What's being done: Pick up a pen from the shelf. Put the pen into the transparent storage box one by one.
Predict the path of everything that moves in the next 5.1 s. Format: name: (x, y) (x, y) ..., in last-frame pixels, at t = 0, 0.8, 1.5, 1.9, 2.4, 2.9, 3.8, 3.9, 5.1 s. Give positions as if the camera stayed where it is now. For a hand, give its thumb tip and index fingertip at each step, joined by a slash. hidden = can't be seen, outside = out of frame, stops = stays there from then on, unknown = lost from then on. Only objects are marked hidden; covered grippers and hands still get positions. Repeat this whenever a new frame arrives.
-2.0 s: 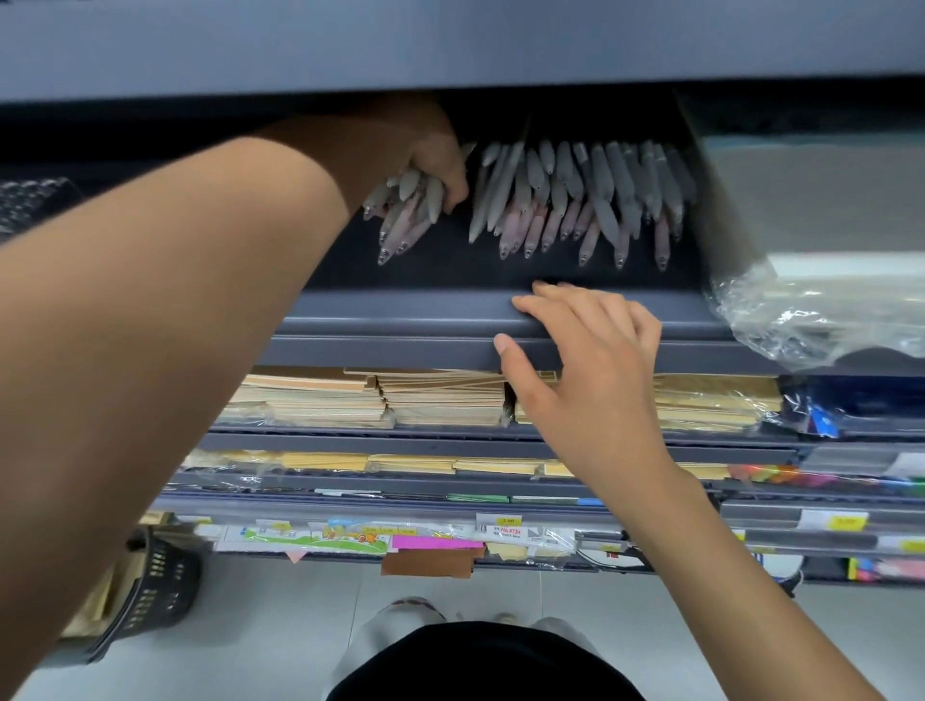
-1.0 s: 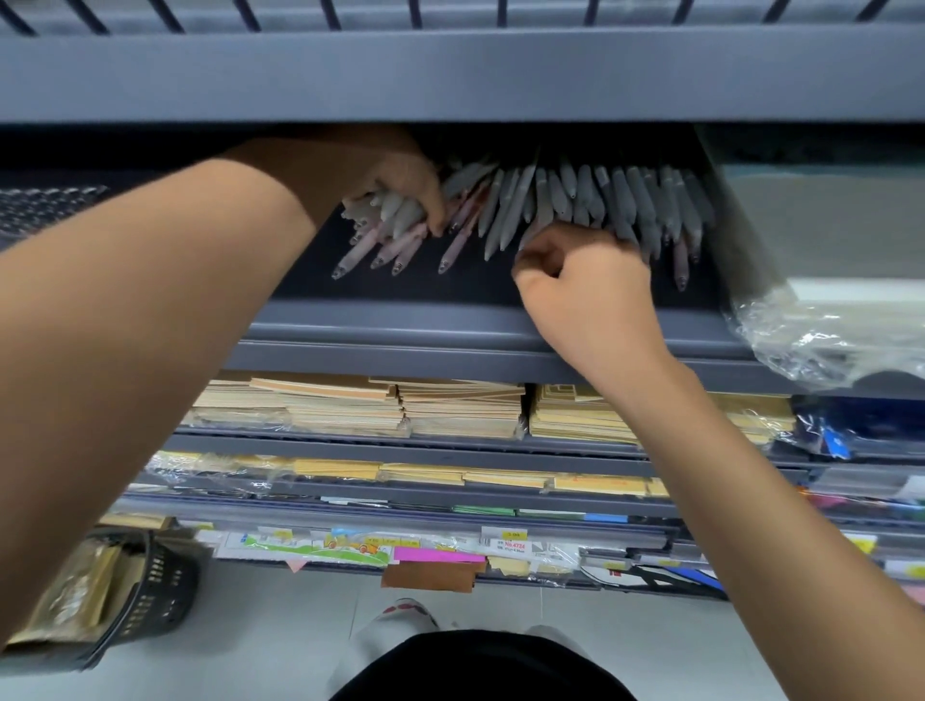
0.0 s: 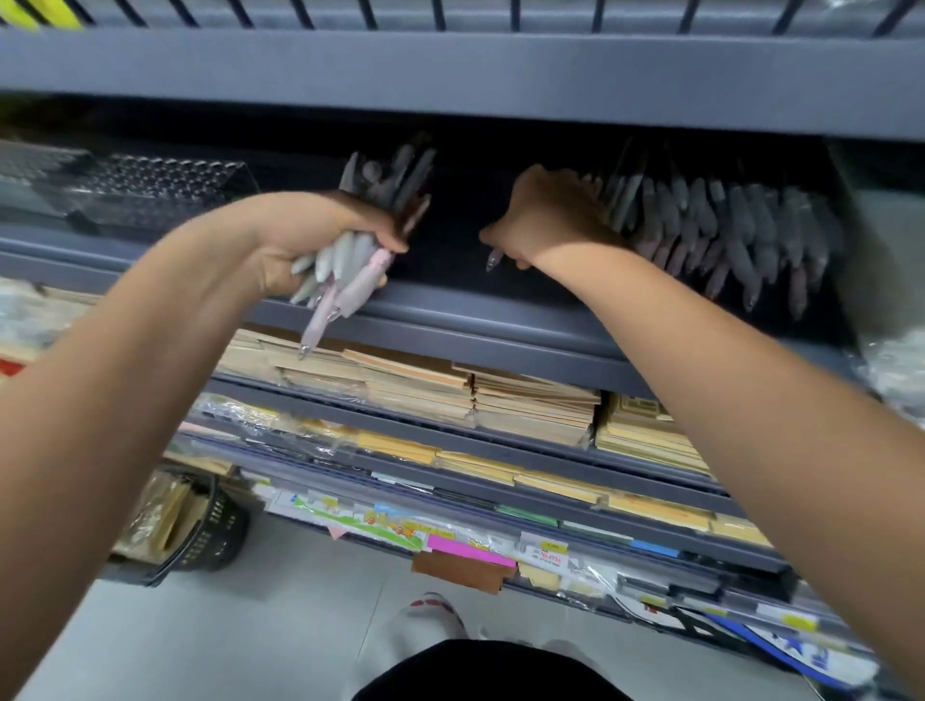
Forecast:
bunch of grey and pink pens: (361, 238) (135, 351) outside outside outside outside outside outside outside
pink pen: (500, 249) (303, 273) outside (26, 125) (59, 122) (108, 134) (88, 138) stops
left hand: (400, 251)/(382, 270) (181, 382)/(186, 362) outside outside outside outside outside outside outside
right hand: (498, 230)/(516, 220) (314, 300)/(315, 324) (2, 280)/outside (47, 136)/(25, 122) (90, 121)/(54, 141) (109, 133)/(129, 147) outside outside outside

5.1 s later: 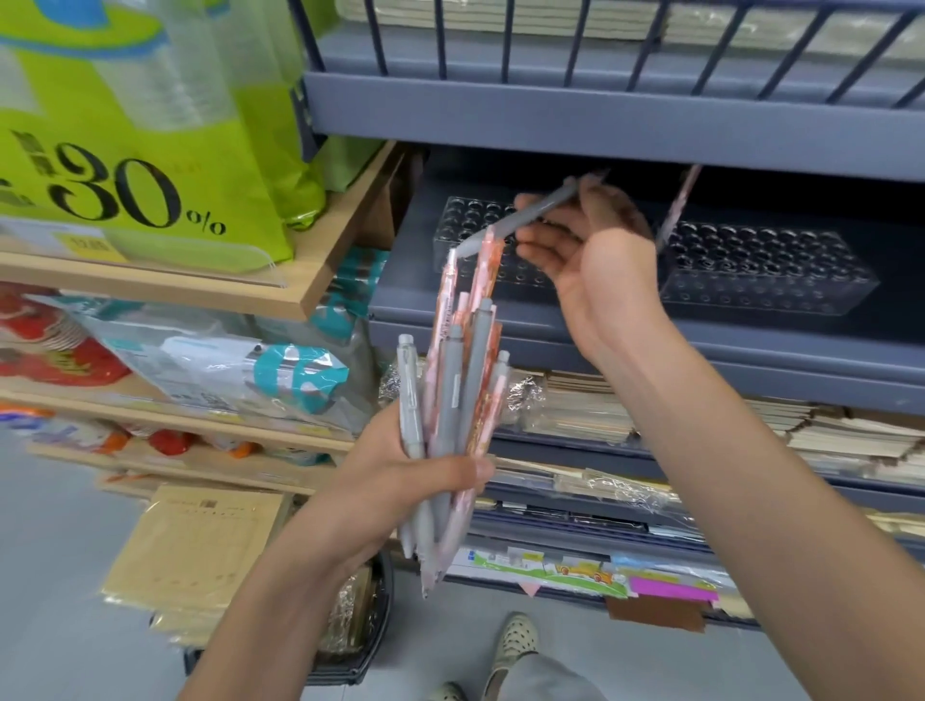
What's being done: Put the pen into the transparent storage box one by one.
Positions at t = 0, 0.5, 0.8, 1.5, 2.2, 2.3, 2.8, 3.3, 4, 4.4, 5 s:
bunch of grey and pink pens: (449, 412) (392, 391) (381, 397) (370, 398) (464, 400) (481, 402) (539, 392) (537, 381) (523, 375) (520, 378) (522, 407)
grey pen: (528, 214) (490, 176) (463, 179) (468, 169) (467, 181) stops
pink pen: hidden hidden hidden (369, 277) (501, 259) (559, 237) (757, 195) (717, 200) (706, 195) stops
pink pen: hidden hidden hidden hidden (462, 310) (480, 313) (547, 299) (547, 289) (532, 283) (529, 285) (526, 320)
left hand: (497, 476)/(496, 434) (448, 447)/(435, 413) (428, 447)/(420, 419) (414, 453)/(405, 425) (504, 453)/(502, 425) (519, 453)/(519, 423) (581, 438)/(565, 416) (585, 426)/(562, 397) (566, 420)/(556, 392) (563, 421)/(553, 387) (567, 461)/(559, 435)
right hand: (585, 182)/(564, 192) (511, 161)/(504, 171) (484, 145)/(472, 180) (462, 170)/(469, 161) (518, 244)/(506, 263) (581, 211)/(562, 230) (754, 208)/(762, 184) (700, 202)/(702, 199) (664, 273)/(706, 230) (663, 261)/(717, 216) (531, 275)/(522, 310)

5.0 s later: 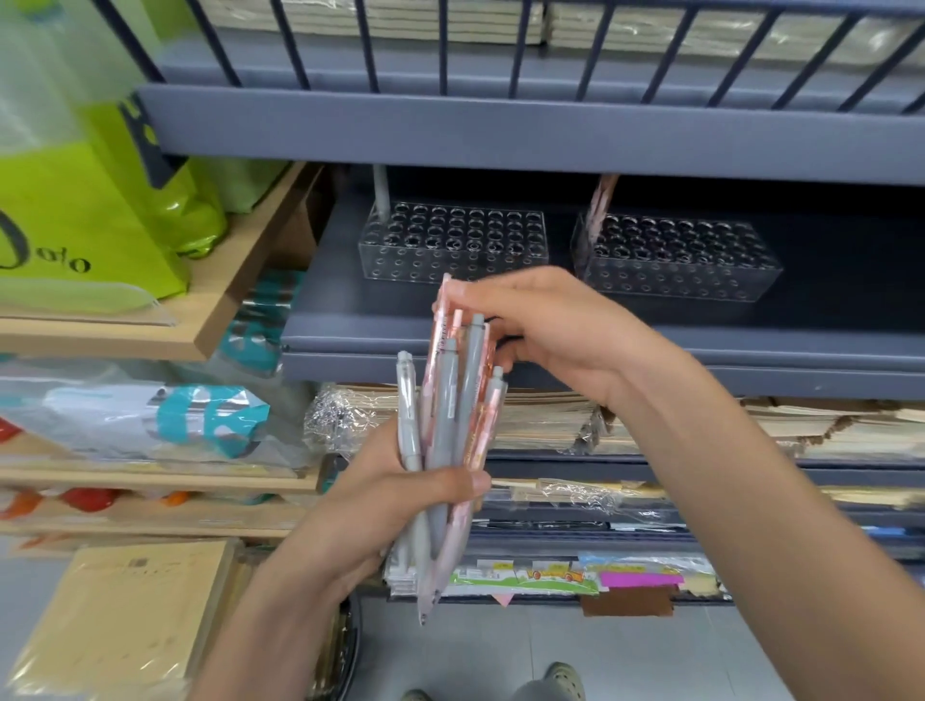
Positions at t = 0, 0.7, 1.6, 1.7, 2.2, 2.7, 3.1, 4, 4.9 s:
bunch of grey and pink pens: (445, 438) (432, 470) (444, 453) (441, 451) (440, 444) (416, 442) (371, 451) (304, 466) (297, 465)
pink pen: (437, 347) (544, 264) (601, 213) stops
grey pen: hidden (478, 439) (488, 423) (483, 420) (480, 415) (475, 424) (495, 257) (372, 197) (389, 209)
transparent pen storage box: (454, 243) (454, 243) (454, 243) (454, 243) (454, 243) (454, 243) (454, 243) (454, 243) (471, 254)
left hand: (496, 493)/(487, 465) (478, 512)/(475, 481) (499, 494)/(485, 458) (492, 488)/(481, 457) (488, 472)/(481, 445) (474, 464)/(453, 436) (419, 470)/(409, 438) (349, 486)/(345, 446) (346, 484)/(342, 450)
right hand: (446, 294)/(443, 330) (599, 244)/(573, 230) (637, 181)/(628, 186) (632, 181)/(621, 188) (524, 338)/(520, 348) (481, 365)/(482, 355) (548, 211)/(558, 204) (384, 147)/(389, 181) (408, 264)/(437, 216)

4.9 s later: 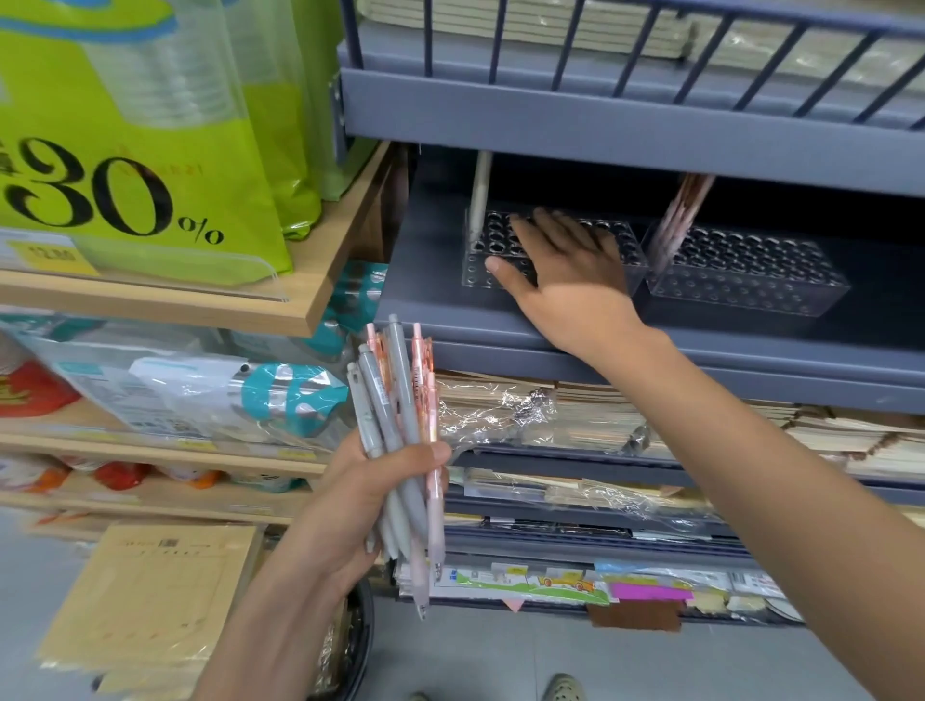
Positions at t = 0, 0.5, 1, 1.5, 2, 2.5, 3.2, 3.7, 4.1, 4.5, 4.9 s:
bunch of grey and pink pens: (400, 441) (442, 443) (528, 437) (590, 414) (568, 412) (533, 410) (495, 419) (527, 435) (577, 431) (621, 416) (634, 402)
pink pen: hidden (477, 439) (556, 441) (629, 397) (787, 229) (690, 238) stops
pink pen: hidden hidden hidden (695, 367) (656, 358) (612, 358) (566, 371) (613, 394) (720, 399) (899, 293) (889, 212)
left hand: (454, 460)/(435, 431) (501, 466)/(485, 442) (583, 461)/(576, 432) (656, 436)/(634, 426) (635, 431)/(590, 412) (587, 427)/(555, 405) (552, 439)/(525, 411) (585, 466)/(560, 436) (636, 457)/(606, 424) (677, 436)/(644, 412) (697, 421)/(653, 399)
right hand: (496, 259)/(520, 216) (470, 391)/(488, 389) (545, 405)/(555, 385) (638, 351)/(633, 348) (805, 222)/(821, 213) (703, 208)/(707, 229) (696, 222)/(701, 199) (629, 311)/(626, 335) (635, 356)/(641, 368) (849, 254)/(835, 263) (874, 225)/(860, 216)

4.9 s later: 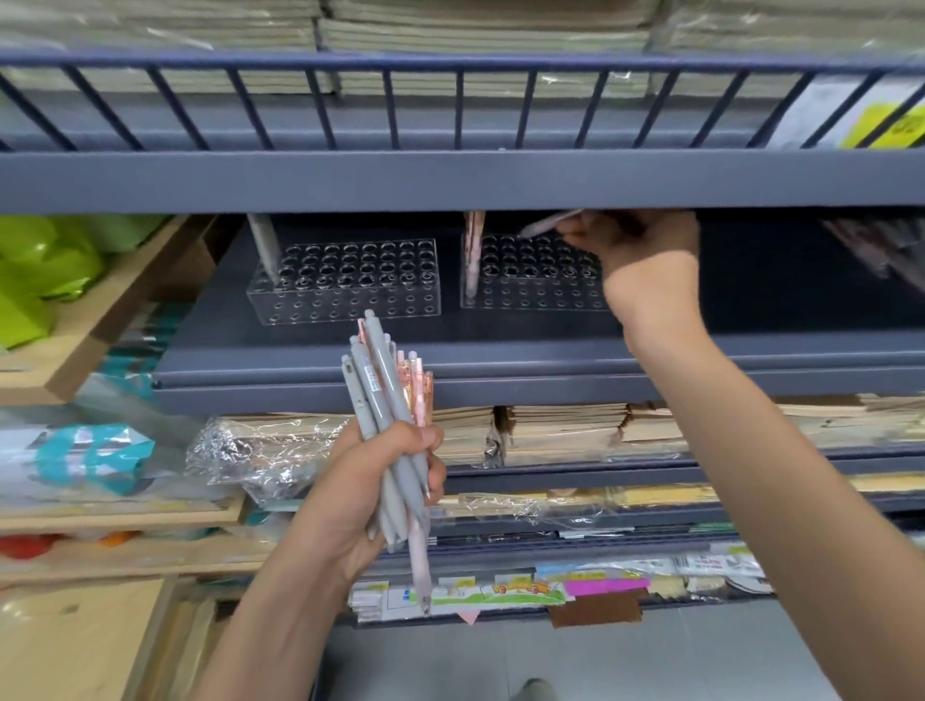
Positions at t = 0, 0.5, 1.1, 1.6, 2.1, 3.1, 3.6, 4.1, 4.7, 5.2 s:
bunch of grey and pink pens: (390, 431) (367, 434) (378, 443) (371, 442) (373, 442) (373, 419) (376, 419) (355, 402) (373, 426) (351, 445)
pink pen: (561, 221) (489, 236) (490, 238) (500, 237) (500, 237) (500, 237) (500, 237) (500, 237) (500, 237) hidden
pink pen: hidden (401, 547) (414, 558) (408, 557) (404, 562) (423, 522) (451, 548) (486, 539) (589, 244) (509, 235)
left hand: (445, 443)/(425, 422) (417, 444)/(396, 420) (430, 452)/(415, 433) (423, 451)/(404, 428) (429, 457)/(409, 430) (427, 420)/(413, 398) (433, 416)/(416, 398) (419, 406)/(391, 384) (430, 427)/(429, 430) (398, 437)/(390, 417)
right hand: (624, 223)/(602, 216) (503, 203)/(498, 221) (496, 211)/(495, 213) (511, 280)/(522, 241) (542, 274)/(539, 255) (431, 568)/(433, 564) (476, 613)/(481, 611) (502, 582)/(503, 586) (584, 268)/(576, 257) (529, 226)/(511, 237)

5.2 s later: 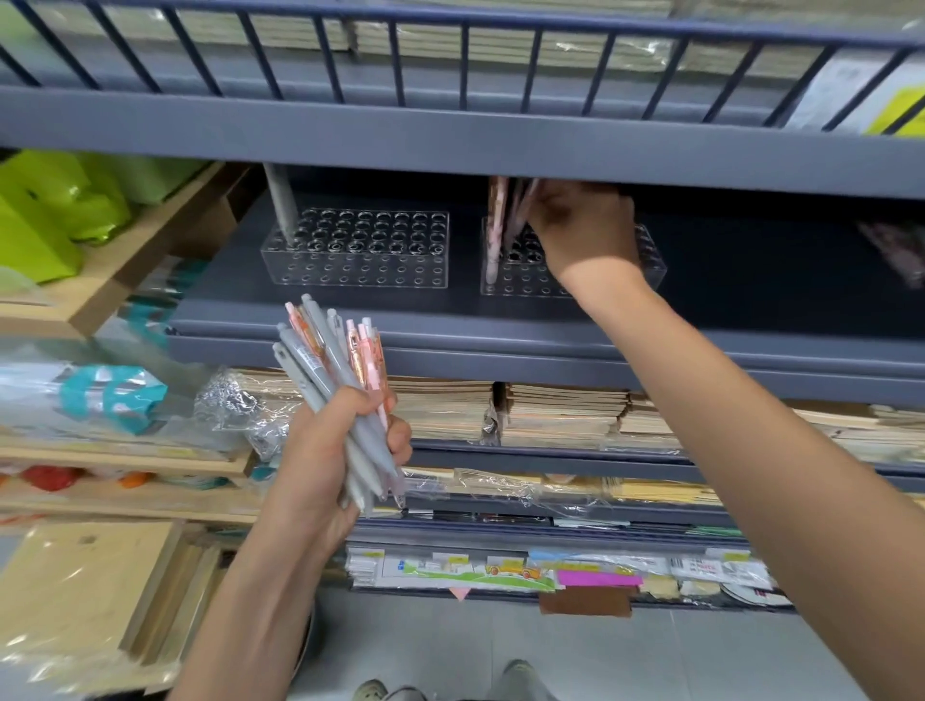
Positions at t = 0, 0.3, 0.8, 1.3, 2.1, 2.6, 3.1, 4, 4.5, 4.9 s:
bunch of grey and pink pens: (344, 402) (337, 404) (334, 399) (325, 402) (346, 410) (376, 407) (384, 410) (393, 422) (373, 426) (341, 434)
pink pen: hidden (369, 375) (378, 374) (357, 387) (456, 322) (559, 211) (518, 221) (513, 226) (513, 227) (490, 226)
left hand: (389, 398)/(386, 380) (387, 400)/(382, 386) (381, 398)/(379, 383) (366, 409)/(378, 391) (396, 430)/(398, 400) (424, 413)/(415, 414) (433, 410)/(422, 422) (443, 428)/(433, 425) (424, 434)/(425, 425) (385, 450)/(382, 440)
right hand: (543, 204)/(524, 215) (523, 216)/(523, 226) (521, 220)/(522, 222) (367, 374)/(375, 362) (476, 317)/(470, 293) (604, 201)/(600, 191) (529, 188)/(532, 216) (527, 199)/(522, 198) (526, 214)/(531, 201) (450, 318)/(442, 319)

